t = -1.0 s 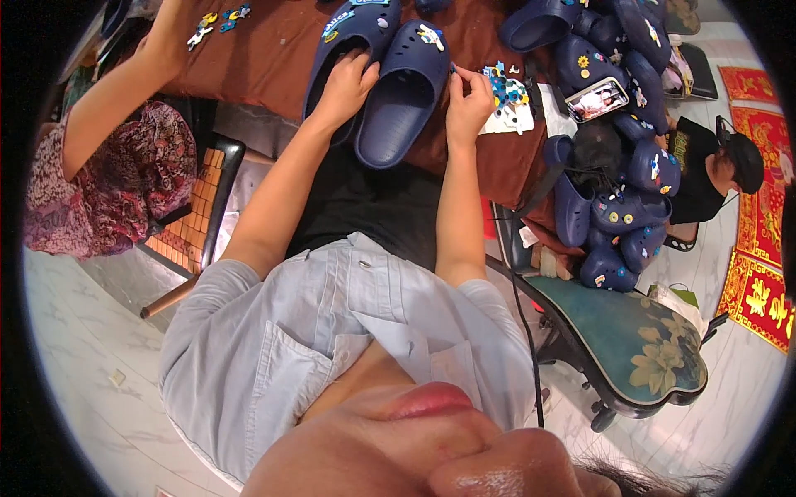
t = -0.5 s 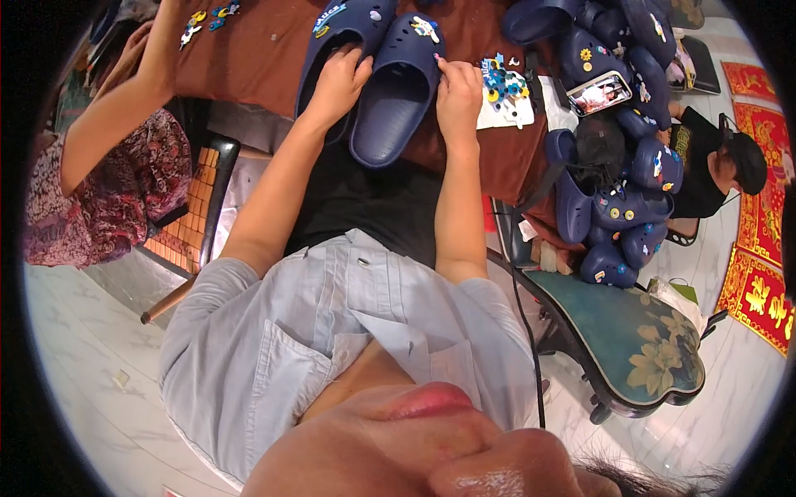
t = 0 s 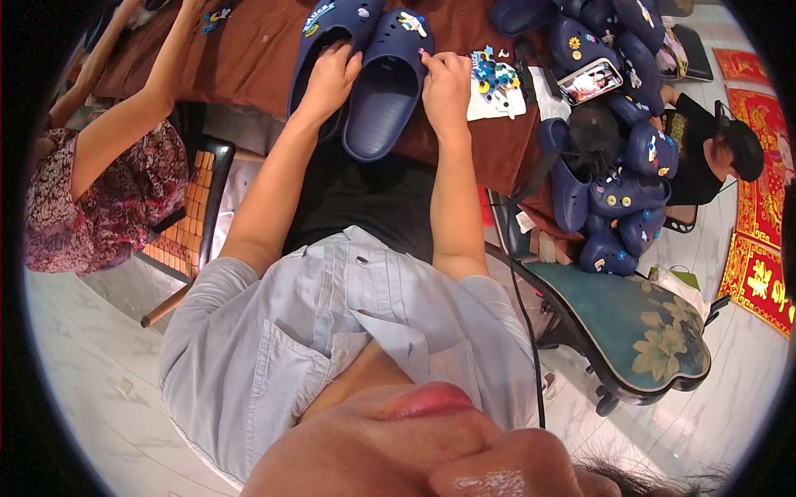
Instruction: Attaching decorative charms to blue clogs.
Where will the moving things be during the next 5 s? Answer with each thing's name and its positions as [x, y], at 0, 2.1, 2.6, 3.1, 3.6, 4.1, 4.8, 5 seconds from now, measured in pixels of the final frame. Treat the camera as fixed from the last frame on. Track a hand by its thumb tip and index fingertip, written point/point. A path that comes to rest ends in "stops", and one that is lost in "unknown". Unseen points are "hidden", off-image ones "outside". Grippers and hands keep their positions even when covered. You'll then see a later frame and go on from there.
navy blue clog with lettering charm: [328, 47] [346, 6] stops
left hand: [361, 56]/[354, 50] [508, 52]/[518, 38] [604, 54]/[596, 48] [596, 48]/[591, 44] [588, 46]/[584, 41] [606, 50]/[600, 47] stops
right hand: [431, 70]/[424, 59] [533, 87]/[538, 87] [523, 86]/[533, 84] [518, 77]/[531, 75] [506, 67]/[527, 68] [506, 56]/[528, 57] stops

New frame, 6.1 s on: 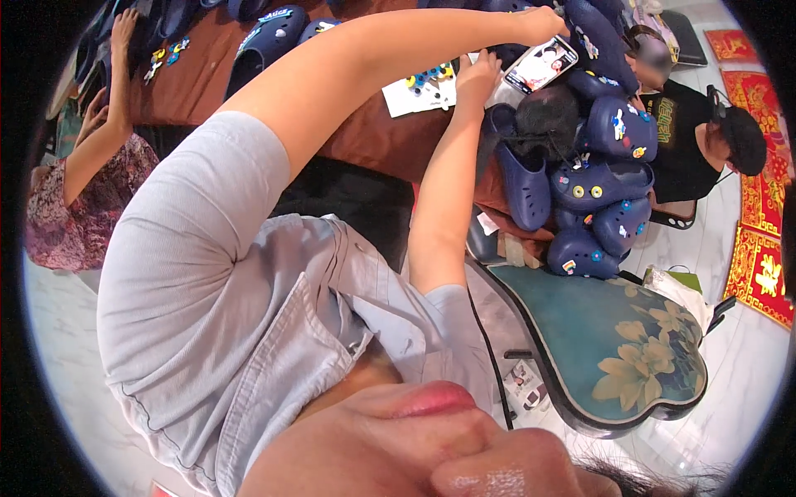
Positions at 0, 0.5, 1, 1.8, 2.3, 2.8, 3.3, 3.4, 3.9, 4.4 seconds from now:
navy blue clog with white character charm: [320, 30] [320, 30] [320, 30] [356, 76] [362, 85] [355, 91] [348, 84] stops
small pale round charm: hidden hidden hidden [312, 34] [311, 47] [312, 50] [304, 50] [302, 51] [293, 52] [303, 48]
left hand: [556, 36]/[567, 39] outside [291, 134]/[300, 124] [333, 60]/[347, 64] [337, 64]/[344, 62] [336, 64]/[342, 65] [335, 61]/[343, 59] [339, 61]/[351, 59] [334, 64]/[342, 61] [332, 61]/[344, 58]
right hand: [461, 58]/[483, 51] [449, 112]/[455, 102] [442, 104]/[450, 98] [343, 34]/[347, 32] [336, 47]/[346, 43] [336, 46]/[347, 42] [331, 36]/[338, 33] [334, 37]/[342, 32] [332, 43]/[334, 45] [337, 53]/[333, 45]

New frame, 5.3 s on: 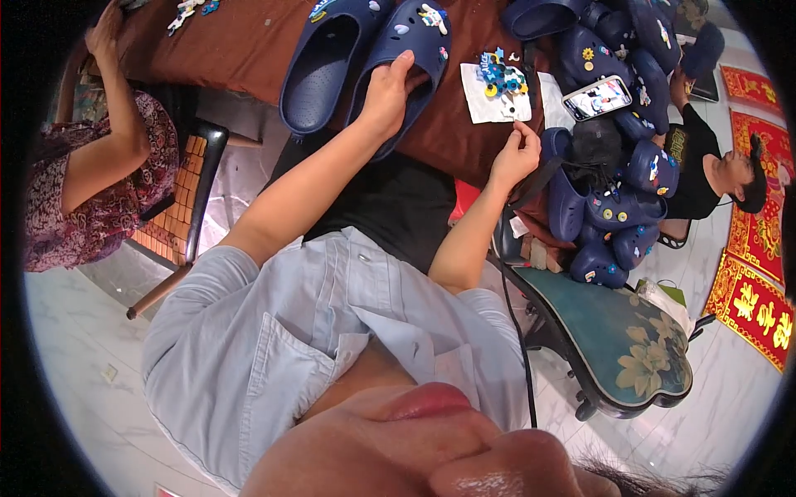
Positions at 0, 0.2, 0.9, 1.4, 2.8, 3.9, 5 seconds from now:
navy blue clog with lettering charm: [330, 60] [330, 60] [330, 60] [330, 60] [330, 60] [330, 60] outside
navy blue clog with white character charm: [404, 72] [404, 72] [404, 72] [405, 70] [405, 69] [399, 64] outside
small pink and blue charm: [443, 52] [443, 52] [443, 52] [443, 52] [443, 52] hidden outside
left hand: [409, 52]/[423, 55] [407, 54]/[423, 56] [406, 56]/[425, 56] [407, 58]/[424, 57] [409, 60]/[425, 65] [409, 58]/[424, 73] outside
right hand: [518, 133]/[518, 125] [513, 123]/[517, 116] [503, 91]/[508, 85] [483, 78]/[493, 77] [446, 82]/[452, 75] [445, 89]/[441, 68] [449, 113]/[446, 101]

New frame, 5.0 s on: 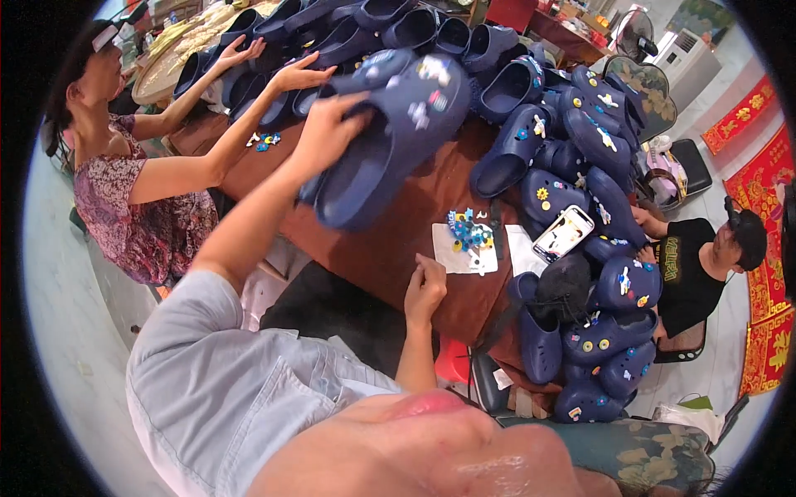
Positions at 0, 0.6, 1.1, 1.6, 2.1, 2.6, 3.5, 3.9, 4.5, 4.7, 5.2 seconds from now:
navy blue clog with lettering charm: [367, 77] [462, 57] [503, 53] [524, 57] [524, 57] [524, 57] hidden hidden hidden hidden hidden
navy blue clog with white character charm: [392, 139] [549, 61] [540, 70] [553, 80] [553, 80] [553, 80] hidden hidden hidden hidden hidden
left hand: [367, 118]/[372, 100] [535, 29]/[533, 28] [522, 53]/[533, 44] [420, 28]/[419, 22] [405, 26]/[402, 28] outside [362, 243]/[375, 230] [360, 247]/[372, 233] [361, 238]/[377, 222] stops
right hand: [424, 268]/[421, 258] [400, 280]/[401, 267] [400, 276]/[402, 263] [412, 277]/[411, 266] [407, 279]/[408, 268] [415, 266]/[413, 257] [410, 227]/[428, 236] [418, 234]/[422, 230] [467, 240]/[471, 241] [478, 241]/[486, 246] [423, 212]/[436, 222]

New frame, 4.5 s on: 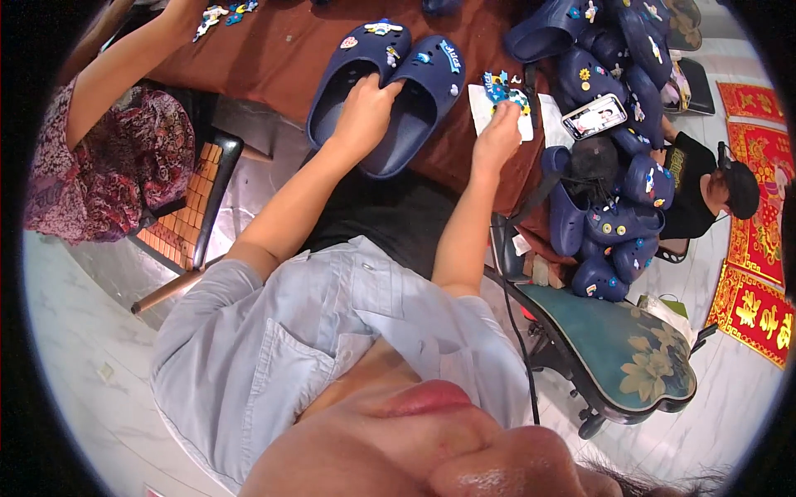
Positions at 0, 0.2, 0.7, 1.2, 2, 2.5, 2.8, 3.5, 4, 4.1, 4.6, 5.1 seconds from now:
blue lettering charm: [450, 56] [450, 56] [450, 56] [450, 56] [450, 56] [450, 56] [443, 40] [455, 43] [493, 61] [514, 78] hidden hidden
right hand: [504, 105]/[505, 105] [508, 106]/[515, 112] [450, 71]/[463, 81] [463, 79]/[468, 73] [507, 103]/[512, 102] [461, 49]/[477, 49] [440, 43]/[461, 43] [460, 42]/[467, 36] [492, 69]/[503, 57] [515, 85]/[524, 74] [438, 55]/[444, 42] [418, 54]/[424, 46]

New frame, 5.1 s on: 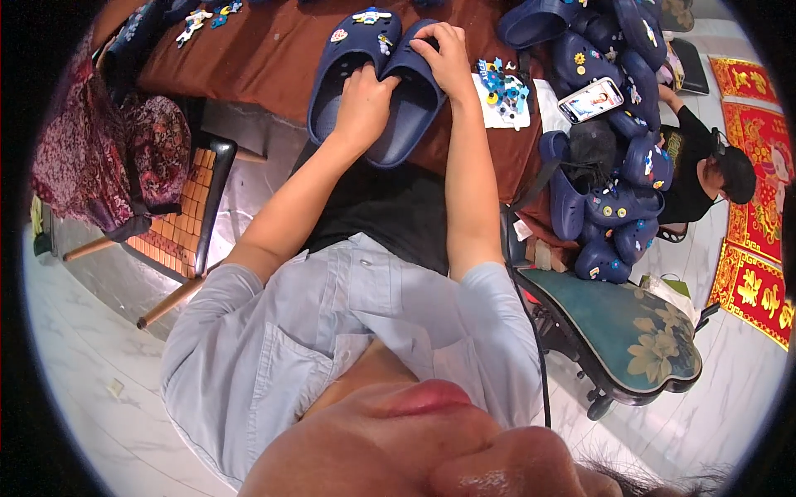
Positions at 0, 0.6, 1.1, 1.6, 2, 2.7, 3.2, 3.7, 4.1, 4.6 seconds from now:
white character charm: [371, 16] [371, 16] [371, 16] [371, 16] [371, 16] [371, 16] [371, 16] [374, 13] [361, 3] [416, 53]
left hand: [383, 92]/[396, 79] [389, 92]/[399, 83] [391, 94]/[400, 86] [390, 95]/[401, 85] [392, 95]/[400, 87] [390, 92]/[404, 81] [374, 88]/[379, 76] [384, 28]/[352, 11] [359, 12]/[349, 6] [411, 65]/[416, 48]
right hand: [413, 44]/[419, 36] [412, 40]/[414, 38] [404, 42]/[410, 38] [411, 41]/[418, 37] [407, 52]/[415, 42] [431, 33]/[437, 33] [520, 83]/[522, 88] [451, 70]/[473, 62] [361, 69]/[385, 43] [417, 57]/[426, 46]

